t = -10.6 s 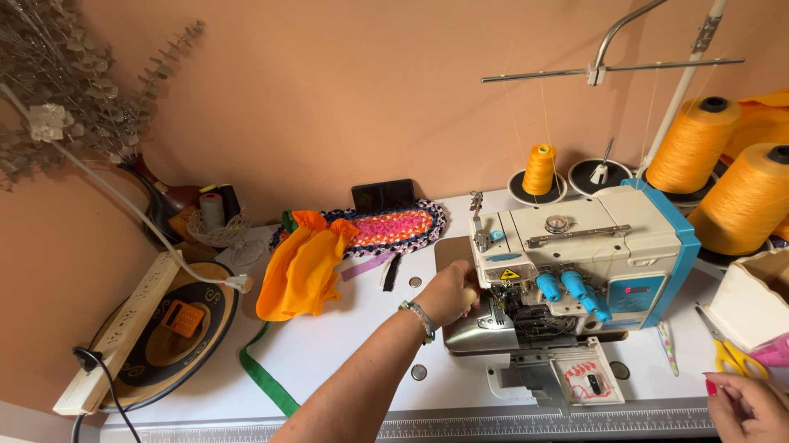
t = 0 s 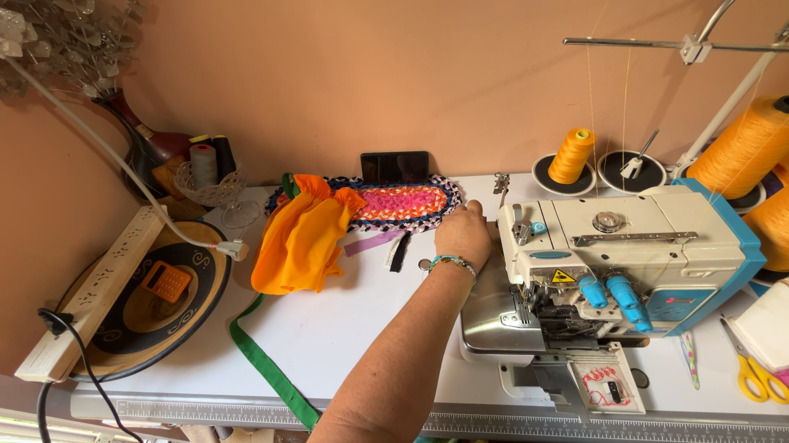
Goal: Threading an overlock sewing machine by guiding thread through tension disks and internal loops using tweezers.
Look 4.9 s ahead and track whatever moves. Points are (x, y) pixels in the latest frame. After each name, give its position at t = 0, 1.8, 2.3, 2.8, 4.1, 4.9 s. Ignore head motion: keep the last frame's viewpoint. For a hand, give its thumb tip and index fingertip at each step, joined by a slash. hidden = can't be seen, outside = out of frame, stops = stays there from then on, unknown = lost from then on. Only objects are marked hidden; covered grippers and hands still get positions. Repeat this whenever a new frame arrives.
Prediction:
left hand: (480, 221)/(473, 221) (467, 211)/(463, 211) (476, 206)/(466, 195) (457, 330)/(450, 312) (543, 364)/(546, 339) (546, 365)/(544, 339)

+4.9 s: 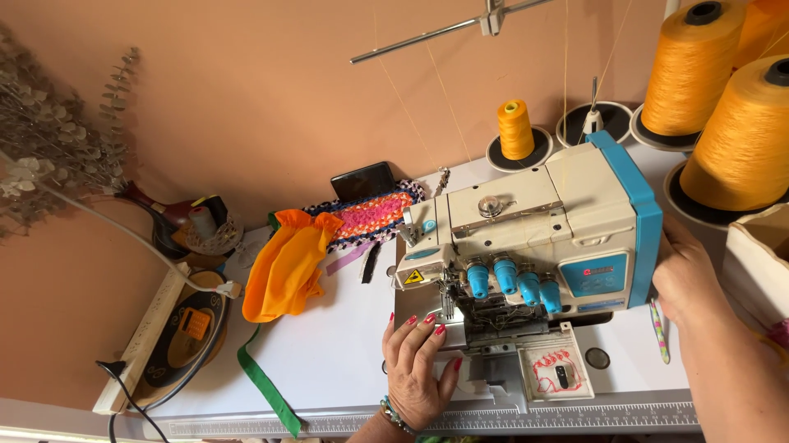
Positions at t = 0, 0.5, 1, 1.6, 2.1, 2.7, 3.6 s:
metal cloth plate cover: (415, 299) (415, 299) (415, 299) (403, 289) (400, 292) (373, 261) (359, 257)
left hand: (456, 356)/(442, 332) (459, 355)/(428, 328) (420, 364)/(411, 336) (404, 367)/(401, 340) (416, 361)/(393, 327) (335, 322)/(320, 288) (407, 297)/(414, 276)
right hand: (639, 220)/(625, 213) (671, 237)/(671, 209) (497, 374)/(481, 344) (492, 369)/(471, 344) (501, 372)/(473, 344) (586, 372)/(582, 336) (679, 371)/(674, 341)

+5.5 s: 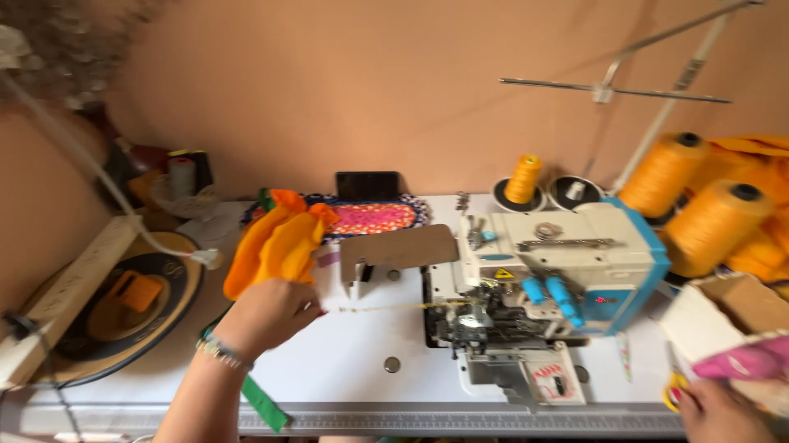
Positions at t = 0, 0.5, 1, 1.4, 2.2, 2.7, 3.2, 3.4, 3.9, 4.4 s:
yellow-handled scissors: (676, 381) (611, 375) (533, 366) (460, 358) (471, 414) (659, 382) (671, 359) stops
yellow thread chain: (401, 306) (418, 331) (439, 311) (433, 318) (447, 303) hidden hidden hidden hidden hidden
snipped length of yellow thread: hidden hidden hidden hidden (282, 369) (387, 393) outside outside outside hidden
left hand: (323, 308)/(306, 318) (390, 342)/(388, 316) (426, 314)/(427, 312) (418, 322)/(422, 320) (375, 337)/(378, 337) (433, 415)/(423, 437) (656, 396)/(666, 400) (648, 366)/(662, 358) (413, 396)/(425, 361) (378, 398)/(384, 352)

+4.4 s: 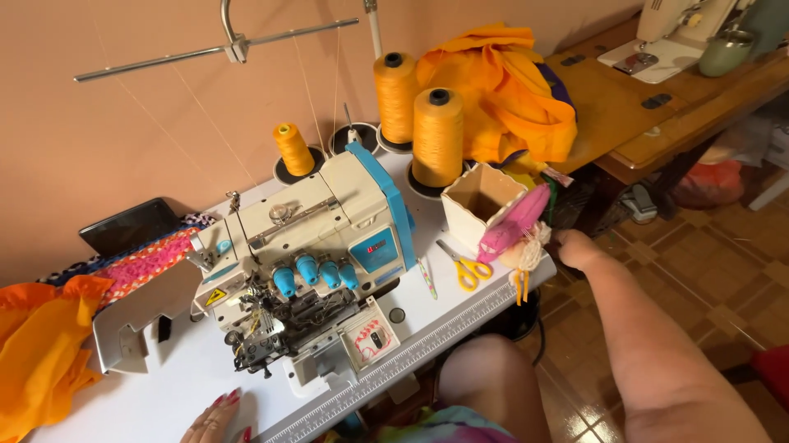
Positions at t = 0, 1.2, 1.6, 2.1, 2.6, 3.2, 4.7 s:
floral patterned tweezers: (428, 277) (428, 277) (428, 277) (428, 277) (418, 270) (430, 296) (374, 343)
left hand: (250, 440)/(238, 390) (257, 430)/(249, 403) (229, 442)/(220, 416) outside/(212, 426) outside/(210, 429) (253, 331)/(238, 319) (160, 362)/(164, 366)
right hand: (557, 248)/(545, 237) (548, 296)/(544, 288) (438, 278)/(440, 265) (445, 276)/(454, 253) (424, 273)/(440, 261) (447, 303)/(445, 289) (380, 346)/(370, 329)

